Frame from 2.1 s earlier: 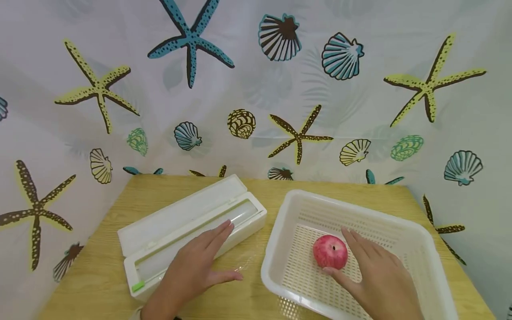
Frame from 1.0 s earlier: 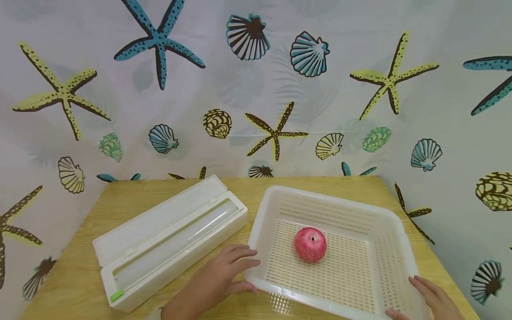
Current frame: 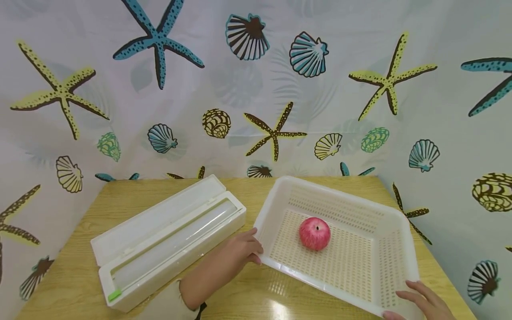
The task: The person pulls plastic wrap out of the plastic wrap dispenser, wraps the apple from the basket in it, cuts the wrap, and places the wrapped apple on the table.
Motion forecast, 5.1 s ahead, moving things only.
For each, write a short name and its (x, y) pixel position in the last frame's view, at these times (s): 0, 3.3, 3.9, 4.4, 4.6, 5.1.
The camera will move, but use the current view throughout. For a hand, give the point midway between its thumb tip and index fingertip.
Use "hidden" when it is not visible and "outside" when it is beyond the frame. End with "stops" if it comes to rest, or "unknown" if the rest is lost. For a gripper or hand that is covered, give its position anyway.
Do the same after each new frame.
white plastic basket: (338, 244) (404, 240) (398, 241) stops
red apple: (314, 234) (386, 227) stops
left hand: (262, 254) (327, 187) (320, 191) (265, 188) (240, 195) (175, 220)

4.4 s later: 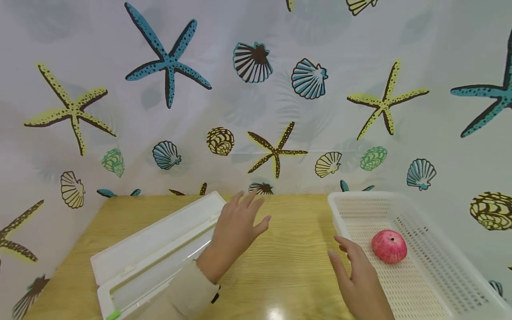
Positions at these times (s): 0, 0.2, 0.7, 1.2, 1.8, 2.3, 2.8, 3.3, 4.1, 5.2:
white plastic wrap dispenser: (170, 259) (170, 259) (170, 259) (170, 259) (173, 259) (173, 257) (174, 256) (177, 250) (199, 234) (235, 219)
clear plastic wrap sheet: hidden (209, 295) (209, 295) (209, 295) (198, 296) (199, 293) (199, 291) (197, 293) (213, 277) (240, 260)
left hand: (268, 205) (243, 212) (178, 237) (126, 264) (128, 285) (133, 292) (135, 289) (139, 278) (158, 253) (196, 226)
right hand: (330, 239) (312, 235) (269, 232) (251, 226) (237, 224) (238, 222) (237, 223) (240, 223) (255, 222) (285, 221)

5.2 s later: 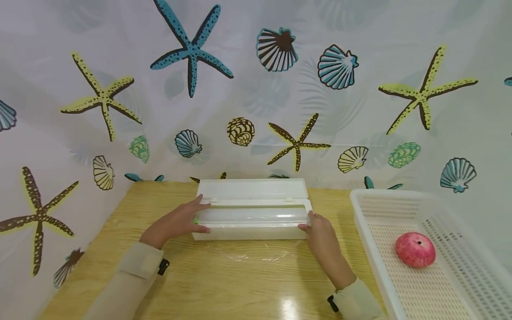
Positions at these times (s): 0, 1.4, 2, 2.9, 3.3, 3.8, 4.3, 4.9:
white plastic wrap dispenser: (252, 211) (274, 200) stops
clear plastic wrap sheet: (256, 252) (266, 235) (267, 232) (269, 231) (269, 231) (269, 231) (272, 228) (273, 222)
left hand: (214, 214) (237, 199) (237, 196) (221, 192) (217, 209) (231, 216) (238, 219) (235, 218)
right hand: (303, 215) (322, 206) (321, 201) (327, 208) (322, 221) (314, 224) (310, 226) (316, 225)

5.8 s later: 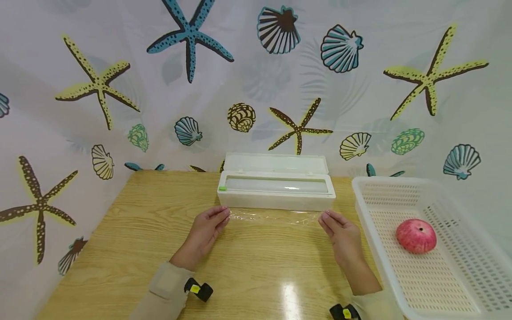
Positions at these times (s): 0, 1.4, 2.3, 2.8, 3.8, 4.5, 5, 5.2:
left hand: (230, 208) (227, 196) (224, 199) (221, 201) (215, 203) (210, 208) (206, 210) (205, 213)
right hand: (322, 211) (331, 200) (335, 203) (338, 205) (348, 209) (357, 214) (363, 216) (366, 220)

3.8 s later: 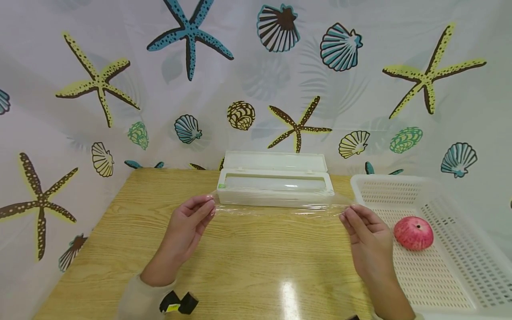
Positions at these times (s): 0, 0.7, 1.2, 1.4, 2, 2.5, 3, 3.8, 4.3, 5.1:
clear plastic wrap sheet: (278, 204) (279, 208) (279, 211) (280, 213) (279, 224) (279, 236) (276, 245) (275, 252) stops
left hand: (215, 200) (210, 204) (206, 206) (205, 210) (201, 227) (199, 250) (201, 262) (203, 275) (211, 281) (218, 283)
right hand: (347, 206) (355, 211) (361, 213) (364, 216) (369, 236) (365, 258) (360, 272) (351, 281) (338, 288) (332, 290)

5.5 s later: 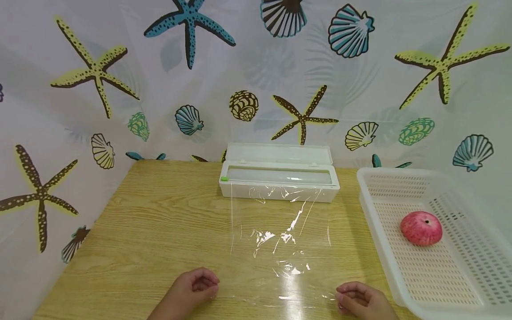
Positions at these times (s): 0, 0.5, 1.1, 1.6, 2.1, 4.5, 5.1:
right hand: (333, 287) (333, 296) (330, 301) (338, 298) (343, 297) unknown

